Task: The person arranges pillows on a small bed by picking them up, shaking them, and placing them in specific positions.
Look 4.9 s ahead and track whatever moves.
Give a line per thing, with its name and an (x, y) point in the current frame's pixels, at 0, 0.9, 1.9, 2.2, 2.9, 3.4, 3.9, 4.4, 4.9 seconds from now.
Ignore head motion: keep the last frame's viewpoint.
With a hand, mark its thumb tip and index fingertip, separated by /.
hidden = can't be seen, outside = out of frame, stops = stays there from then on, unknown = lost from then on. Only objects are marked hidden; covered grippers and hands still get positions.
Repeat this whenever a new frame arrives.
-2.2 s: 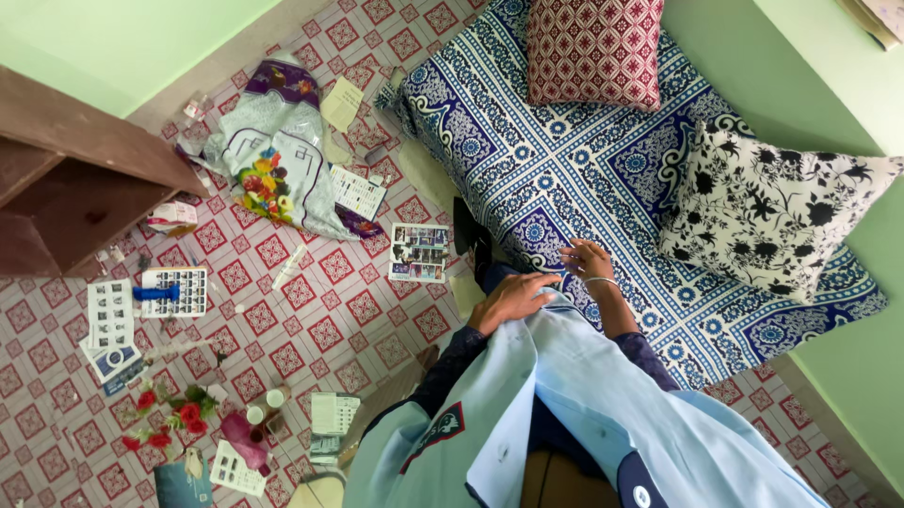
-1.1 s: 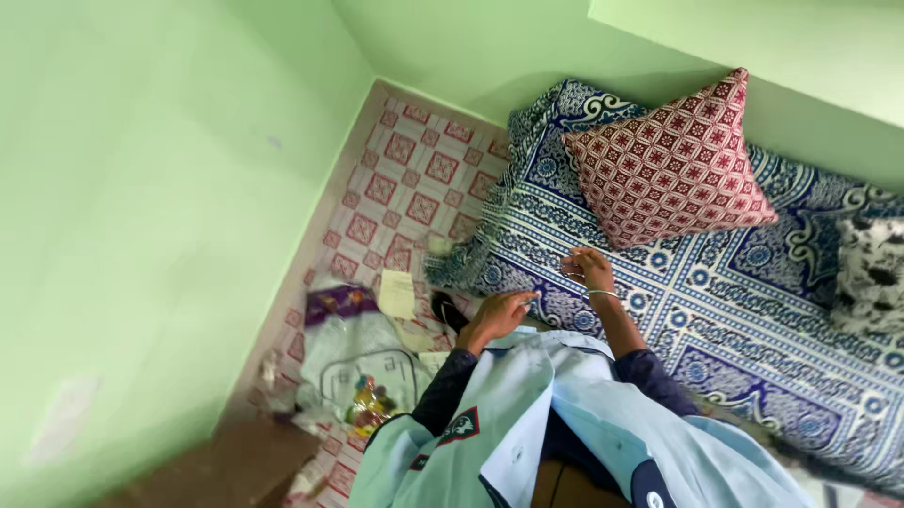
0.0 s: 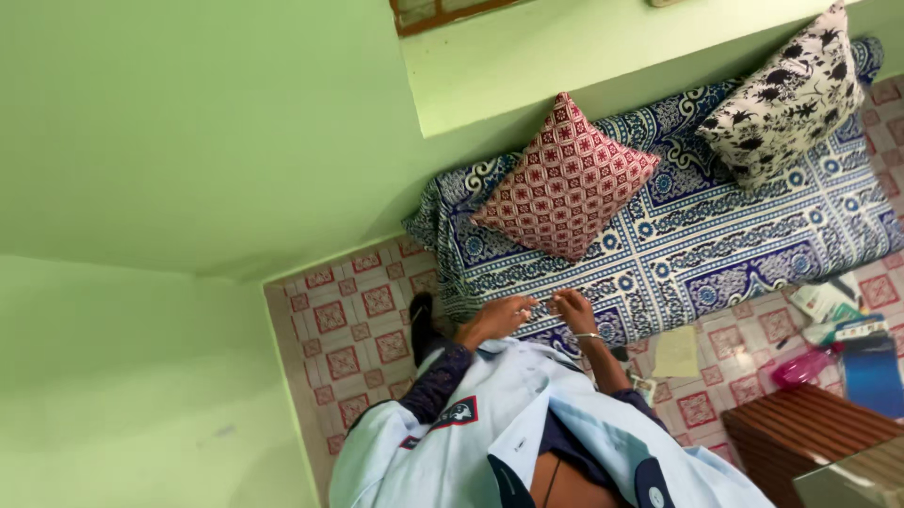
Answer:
red patterned pillow: (568, 181) (568, 181) (568, 181) (568, 181) (568, 181) (568, 181) (500, 214) (501, 215) (429, 220)
blue patterned bedsheet: (657, 219) (657, 219) (657, 219) (499, 286) (500, 275) (512, 240) (562, 240) stops
left hand: (530, 313)/(538, 301) (381, 309)/(393, 310) (395, 284)/(400, 280) (407, 273)/(399, 273) (367, 254)/(352, 254) (388, 258)/(392, 253) (468, 234)/(494, 234) (453, 225)/(483, 221) (410, 265)/(426, 242)
right hand: (557, 288)/(554, 286) (430, 350)/(431, 346) (428, 338)/(430, 336) (451, 339)/(448, 338) (435, 330)/(429, 330) (350, 305)/(346, 307) (435, 248)/(478, 250) (437, 258)/(475, 243) (424, 371)/(429, 378)

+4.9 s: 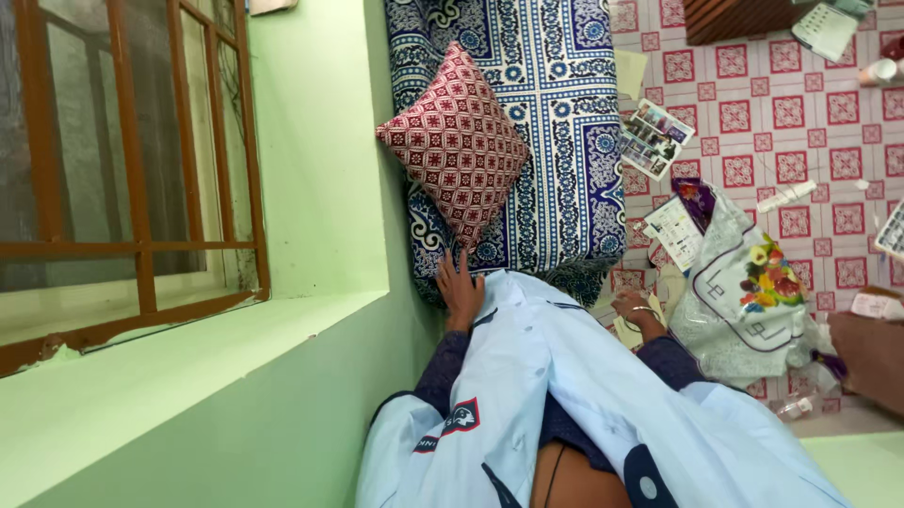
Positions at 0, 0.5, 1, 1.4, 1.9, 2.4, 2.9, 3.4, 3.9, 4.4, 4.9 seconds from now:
blue patterned bedsheet: (537, 99) (537, 99) (537, 99) (537, 99) (537, 99) (537, 99) (537, 99) (505, 234) (500, 234) (503, 239) (481, 231)
left hand: (482, 275)/(463, 250) (500, 269)/(498, 254) (544, 289)/(548, 277) (575, 316)/(578, 306) (519, 386)/(514, 370) (468, 424)/(463, 408) (462, 337)/(459, 325) (452, 286)/(460, 289) (428, 300)/(442, 289) (416, 308)/(423, 300) (409, 303)/(413, 296)
right hand: (597, 294)/(605, 291) (640, 312)/(643, 307) (649, 324)/(651, 321) (652, 351)/(645, 350) (588, 322)/(588, 313) (545, 394)/(550, 380) (554, 328)/(559, 317) (552, 250)/(553, 258) (560, 268)/(551, 267) (551, 299)/(546, 299) (538, 278)/(559, 266)

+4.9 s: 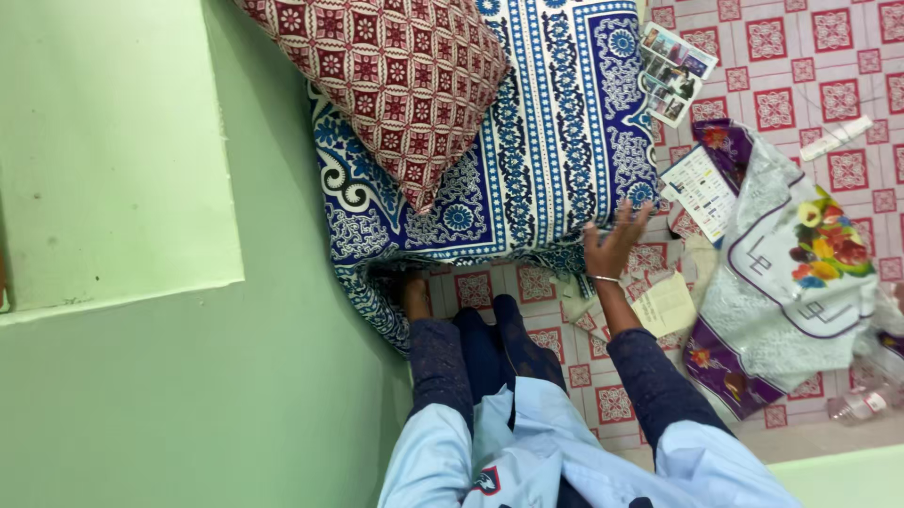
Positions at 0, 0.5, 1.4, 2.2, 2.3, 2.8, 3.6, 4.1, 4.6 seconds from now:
blue patterned bedsheet: (523, 127) outside stops
left hand: (397, 269)/(402, 258) (464, 445)/(471, 421) outside outside outside outside outside outside outside
right hand: (593, 219)/(633, 195) (632, 402)/(630, 389) outside outside outside outside outside outside outside

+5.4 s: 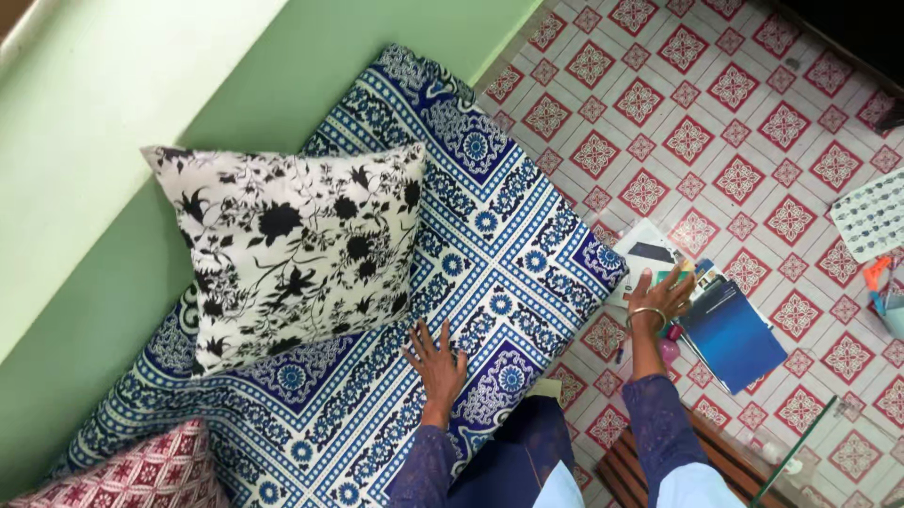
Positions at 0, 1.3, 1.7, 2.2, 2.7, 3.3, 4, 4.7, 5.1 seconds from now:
left hand: (464, 348)/(448, 317) (437, 351)/(393, 361) (403, 433)/(371, 421) outside outside outside outside outside outside
right hand: (617, 264)/(647, 248) (591, 214)/(614, 196) (424, 445)/(411, 417) outside/(346, 483) outside outside/(312, 505) outside outside outside

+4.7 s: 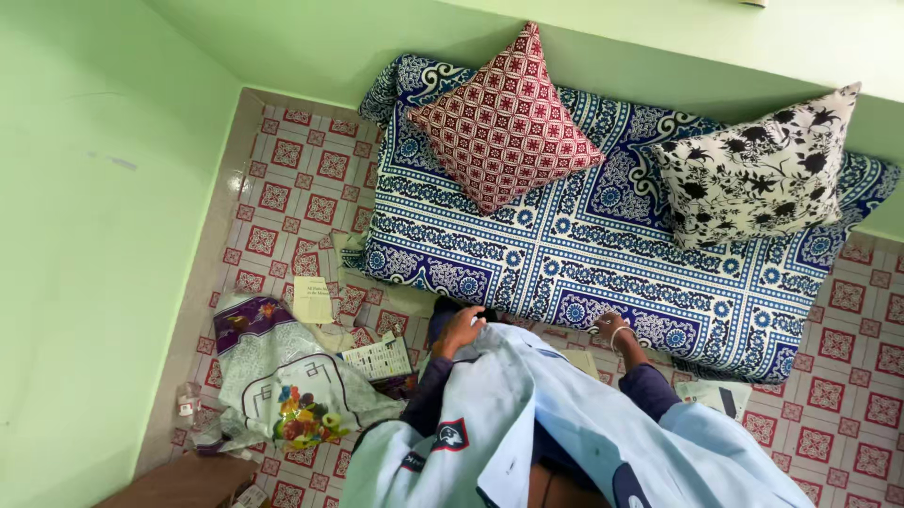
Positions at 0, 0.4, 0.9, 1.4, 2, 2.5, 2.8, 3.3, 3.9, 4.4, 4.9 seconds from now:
red patterned pillow: (504, 127) (504, 127) (521, 114) (519, 171) (518, 258) (508, 238) (503, 197) (508, 190) (520, 204) (513, 202) (524, 200)
left hand: (486, 312)/(483, 299) (488, 245)/(489, 233) (427, 226)/(425, 216) (475, 224)/(474, 212) (517, 217)/(540, 226) (407, 141)/(407, 132) (512, 227)/(523, 148) (433, 143)/(431, 141) (445, 162)/(449, 162) (421, 168)/(422, 168) (427, 183)/(429, 180)
right hand: (580, 315)/(590, 314) (556, 213)/(570, 189) (530, 73)/(582, 25) (529, 162)/(557, 128) (520, 283)/(550, 262) (540, 279)/(568, 264) (511, 223)/(530, 206) (522, 190)/(528, 141) (526, 165)/(516, 121) (588, 167)/(598, 151) (560, 101)/(541, 101)

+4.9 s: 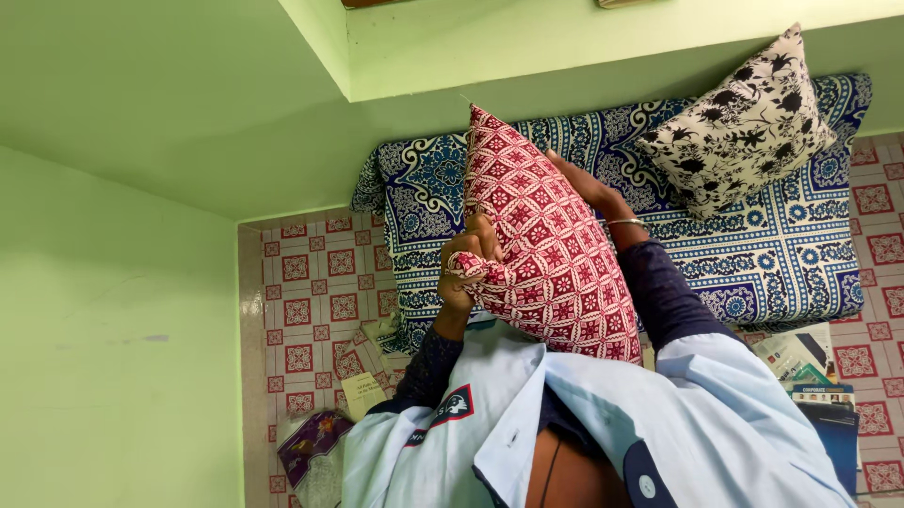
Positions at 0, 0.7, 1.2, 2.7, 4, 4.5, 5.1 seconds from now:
red patterned pillow: (544, 247) (537, 261) (532, 252) (554, 215) (509, 173) (455, 198) (499, 185)
left hand: (473, 274)/(471, 270) (451, 243)/(455, 238) (449, 256)/(449, 254) (377, 203)/(366, 180) (442, 194)/(454, 187) (484, 211)/(487, 212) (478, 205)/(460, 155)
right hand: (550, 158)/(529, 160) (565, 230)/(549, 206) (567, 185)/(547, 202) (686, 220)/(705, 220) (526, 244)/(541, 195) (492, 212)/(500, 187) (511, 152)/(505, 130)

